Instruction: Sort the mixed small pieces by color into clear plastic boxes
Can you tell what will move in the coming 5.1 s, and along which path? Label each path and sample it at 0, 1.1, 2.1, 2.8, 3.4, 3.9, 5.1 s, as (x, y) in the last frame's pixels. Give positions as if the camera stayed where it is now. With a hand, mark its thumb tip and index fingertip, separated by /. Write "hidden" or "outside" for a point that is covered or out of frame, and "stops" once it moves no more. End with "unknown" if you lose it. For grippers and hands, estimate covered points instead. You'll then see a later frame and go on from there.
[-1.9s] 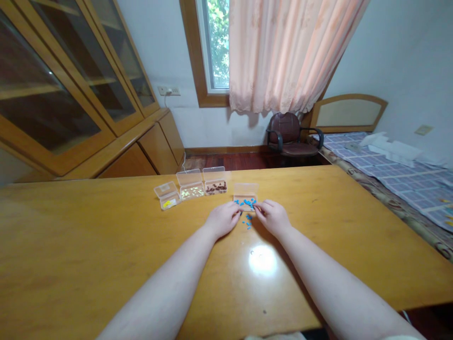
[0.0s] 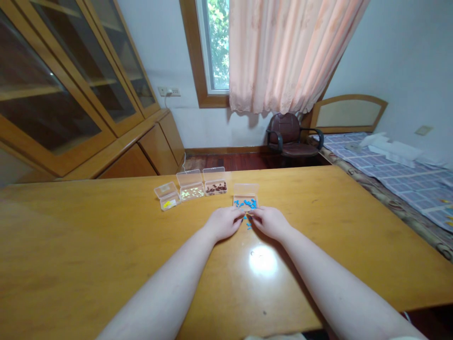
left hand: (241, 220)/(247, 217) (240, 221)/(243, 220) (240, 215)/(240, 216) (238, 211)/(240, 211) (243, 222)/(245, 221) (242, 217)/(242, 218) (247, 226)/(245, 226)
right hand: (252, 218)/(247, 215) (253, 217)/(248, 215) (255, 209)/(253, 209) (244, 221)/(245, 224) (255, 205)/(253, 204) (248, 225)/(250, 226) (253, 223)/(249, 224)

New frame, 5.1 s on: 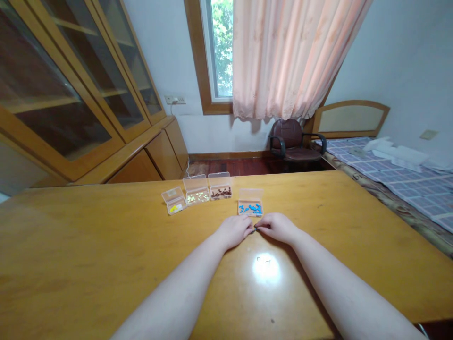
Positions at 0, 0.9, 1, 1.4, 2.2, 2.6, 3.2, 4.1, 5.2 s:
clear plastic box of blue pieces: (250, 206) (250, 206) (250, 206) (250, 206) (249, 212) (250, 216) (250, 212) (262, 195) (267, 195)
clear plastic box of brown pieces: (220, 190) (220, 190) (220, 190) (220, 190) (220, 190) (220, 190) (220, 190) (225, 193) (243, 206)
small blue piece: (253, 229) (242, 208) (243, 208) hidden hidden hidden hidden hidden hidden
small blue piece: (256, 230) (253, 229) (253, 229) (258, 208) hidden hidden hidden hidden hidden
left hand: (252, 231)/(250, 231) (241, 209)/(242, 209) (240, 210)/(242, 208) (243, 213)/(240, 200) (246, 224)/(239, 194) (246, 222)/(250, 207) (245, 216)/(249, 204) (228, 208)/(229, 202) (237, 216)/(229, 192)
right hand: (258, 228)/(254, 229) (255, 229)/(254, 231) (255, 229)/(254, 231) (260, 211)/(258, 209) (261, 210)/(261, 195) (258, 218)/(252, 208) (255, 216)/(249, 203) (268, 196)/(265, 189) (255, 201)/(252, 189)

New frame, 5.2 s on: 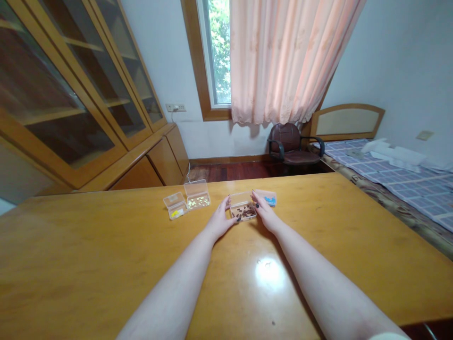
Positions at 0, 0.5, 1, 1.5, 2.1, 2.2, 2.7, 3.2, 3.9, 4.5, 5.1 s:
clear plastic box of brown pieces: (243, 210) (243, 213) (242, 213) (240, 211) (269, 192) stops
clear plastic box of pale yellow pieces: (197, 198) (197, 198) (197, 198) (197, 198) (198, 198) (200, 197) (231, 203) (231, 205) (239, 211) stops
left hand: (237, 220)/(229, 196) (236, 220)/(238, 206) (234, 214)/(237, 204) (233, 213)/(236, 202) (220, 210)/(210, 199) (221, 212)/(213, 200) (239, 215)/(236, 197) (215, 198)/(212, 190) (237, 223)/(224, 192) (235, 217)/(239, 207) (244, 224)/(242, 205)
right hand: (254, 205)/(252, 192) (254, 208)/(249, 205) (251, 213)/(244, 206) (249, 212)/(243, 206) (268, 199)/(270, 187) (270, 199)/(271, 189) (264, 201)/(264, 190) (244, 219)/(249, 195) (247, 219)/(252, 193) (250, 215)/(243, 208) (246, 222)/(241, 204)

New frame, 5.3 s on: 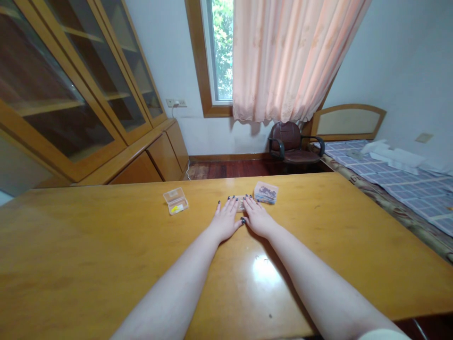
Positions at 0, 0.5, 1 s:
left hand: (243, 220)/(241, 202) (234, 211)/(236, 201) (234, 211)/(232, 195)

